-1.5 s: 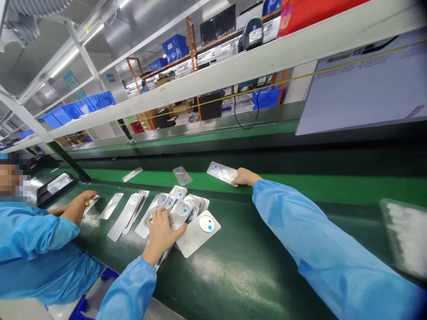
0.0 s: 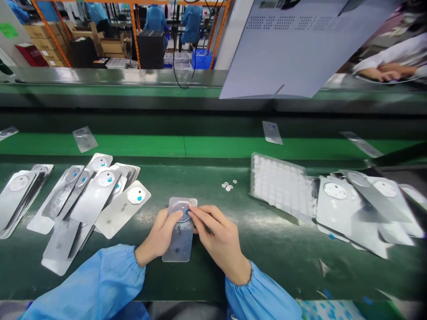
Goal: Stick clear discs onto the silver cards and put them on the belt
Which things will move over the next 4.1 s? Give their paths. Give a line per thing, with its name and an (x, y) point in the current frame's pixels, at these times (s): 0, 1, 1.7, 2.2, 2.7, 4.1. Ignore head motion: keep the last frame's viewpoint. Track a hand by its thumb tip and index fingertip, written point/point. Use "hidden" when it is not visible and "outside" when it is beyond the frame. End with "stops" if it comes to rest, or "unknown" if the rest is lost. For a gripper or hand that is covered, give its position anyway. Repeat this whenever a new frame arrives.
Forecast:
small clear disc: hidden hidden (230, 185) (197, 218) (200, 211) (194, 210)
left hand: (182, 210)/(186, 219) (178, 200)/(190, 206) (182, 204)/(186, 200) (199, 218)/(195, 215) (198, 216)/(194, 209) (193, 217)/(192, 213)

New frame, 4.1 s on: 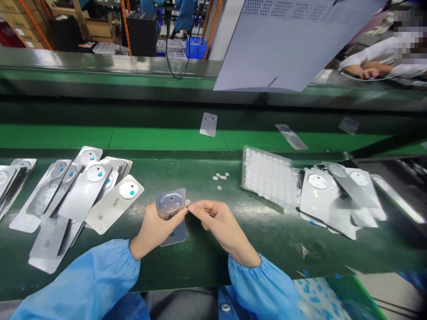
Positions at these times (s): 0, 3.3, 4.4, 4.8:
silver card: (171, 218) (70, 132) stops
silver card: (209, 124) (209, 120) (195, 243) (193, 243)
left hand: (186, 210)/(185, 205) (195, 130)/(187, 131) (196, 215)/(193, 201) (191, 214)/(196, 204)

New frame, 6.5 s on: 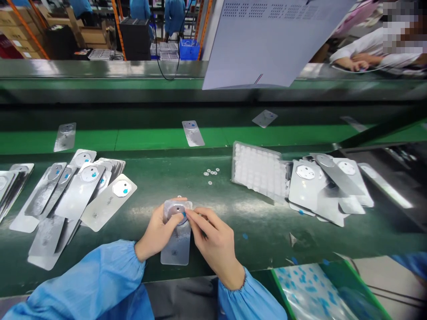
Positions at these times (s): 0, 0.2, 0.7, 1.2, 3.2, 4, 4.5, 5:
silver card: (193, 133) (193, 133) (193, 133) (193, 133) (162, 125) (165, 230) (165, 233) (166, 234)
left hand: (183, 214)/(186, 201) (180, 215)/(187, 203) (179, 209)/(185, 200) (188, 211)/(181, 199) (170, 132)/(167, 131) (178, 209)/(178, 211) (171, 210)/(184, 203) (172, 211)/(184, 205)
right hand: (194, 216)/(184, 212) (190, 216)/(185, 214) (195, 219)/(187, 223) (365, 276)/(365, 279) (194, 202)/(188, 202) (193, 217)/(185, 216) (182, 216)/(174, 211) (184, 214)/(179, 219)

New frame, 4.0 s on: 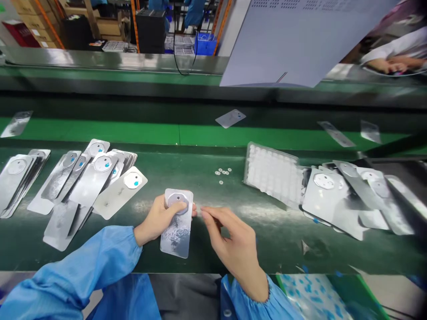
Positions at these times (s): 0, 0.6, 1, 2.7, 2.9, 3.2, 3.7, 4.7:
silver card: (177, 223) (180, 229) (181, 230) (173, 224) (186, 232) (178, 230) (237, 215) (360, 184)
left hand: (189, 204)/(188, 206) (182, 205)/(194, 199) (183, 206)/(194, 201) (189, 200)/(186, 191) (203, 216)/(192, 197) (197, 209)/(189, 204) (180, 199)/(182, 187) unknown
right hand: (205, 213)/(197, 212) (193, 212)/(185, 206) (195, 210)/(190, 214) (363, 293)/(343, 294) (218, 252)/(212, 253) (207, 244)/(206, 254) unknown

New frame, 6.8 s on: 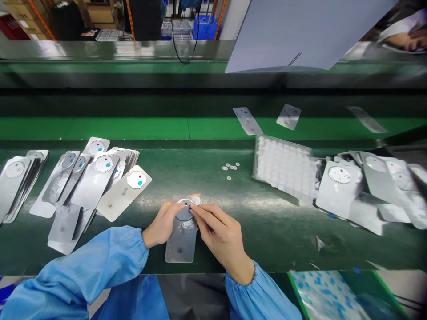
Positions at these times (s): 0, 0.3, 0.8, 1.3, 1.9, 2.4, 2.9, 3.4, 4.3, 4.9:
silver card: (182, 229) (182, 230) (181, 230) (185, 222) (179, 219) (188, 218) (189, 215) (193, 230) stops
small clear disc: (204, 200) (204, 200) (204, 200) (204, 200) hidden hidden (224, 256) (207, 224) (204, 221) (199, 213)
left hand: (185, 202)/(199, 197) (186, 202)/(201, 202) (183, 199)/(195, 199) (180, 194)/(192, 192) (174, 190)/(185, 185) (193, 205)/(169, 171) (194, 209)/(192, 192) (205, 226)/(209, 221) (204, 224)/(207, 219) (201, 225)/(185, 181)
right hand: (197, 212)/(187, 207) (196, 211)/(190, 209) (216, 212)/(211, 216) (352, 270)/(352, 265) (200, 247)/(199, 227) (211, 267)/(206, 252) (220, 252)/(220, 261) (209, 224)/(207, 233) (207, 220)/(206, 229) (203, 215)/(200, 220)

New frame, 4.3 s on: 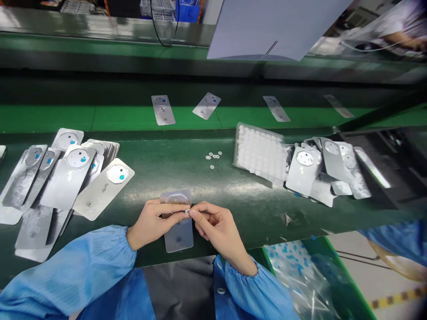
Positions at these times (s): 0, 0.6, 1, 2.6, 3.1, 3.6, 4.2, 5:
silver card: (177, 221) (177, 221) (176, 222) (66, 80) stops
silver card: (163, 109) (163, 109) (163, 109) (122, 68) (175, 203) (173, 214) (172, 215) (172, 219)
small clear disc: (187, 212) (183, 204) (181, 204) hidden hidden hidden hidden hidden
left hand: (188, 214)/(191, 209) (185, 215)/(169, 173) (186, 214)/(161, 171) (165, 74)/(164, 76) (187, 184)/(185, 182) (187, 193)/(181, 203) (177, 187)/(184, 198) (176, 183)/(181, 193)
right hand: (190, 210)/(190, 218) (187, 205)/(184, 211) (184, 205)/(184, 212) (206, 198)/(191, 202) (181, 214)/(181, 231) (196, 203)/(183, 195) (188, 198)/(178, 193) (193, 201)/(183, 203)

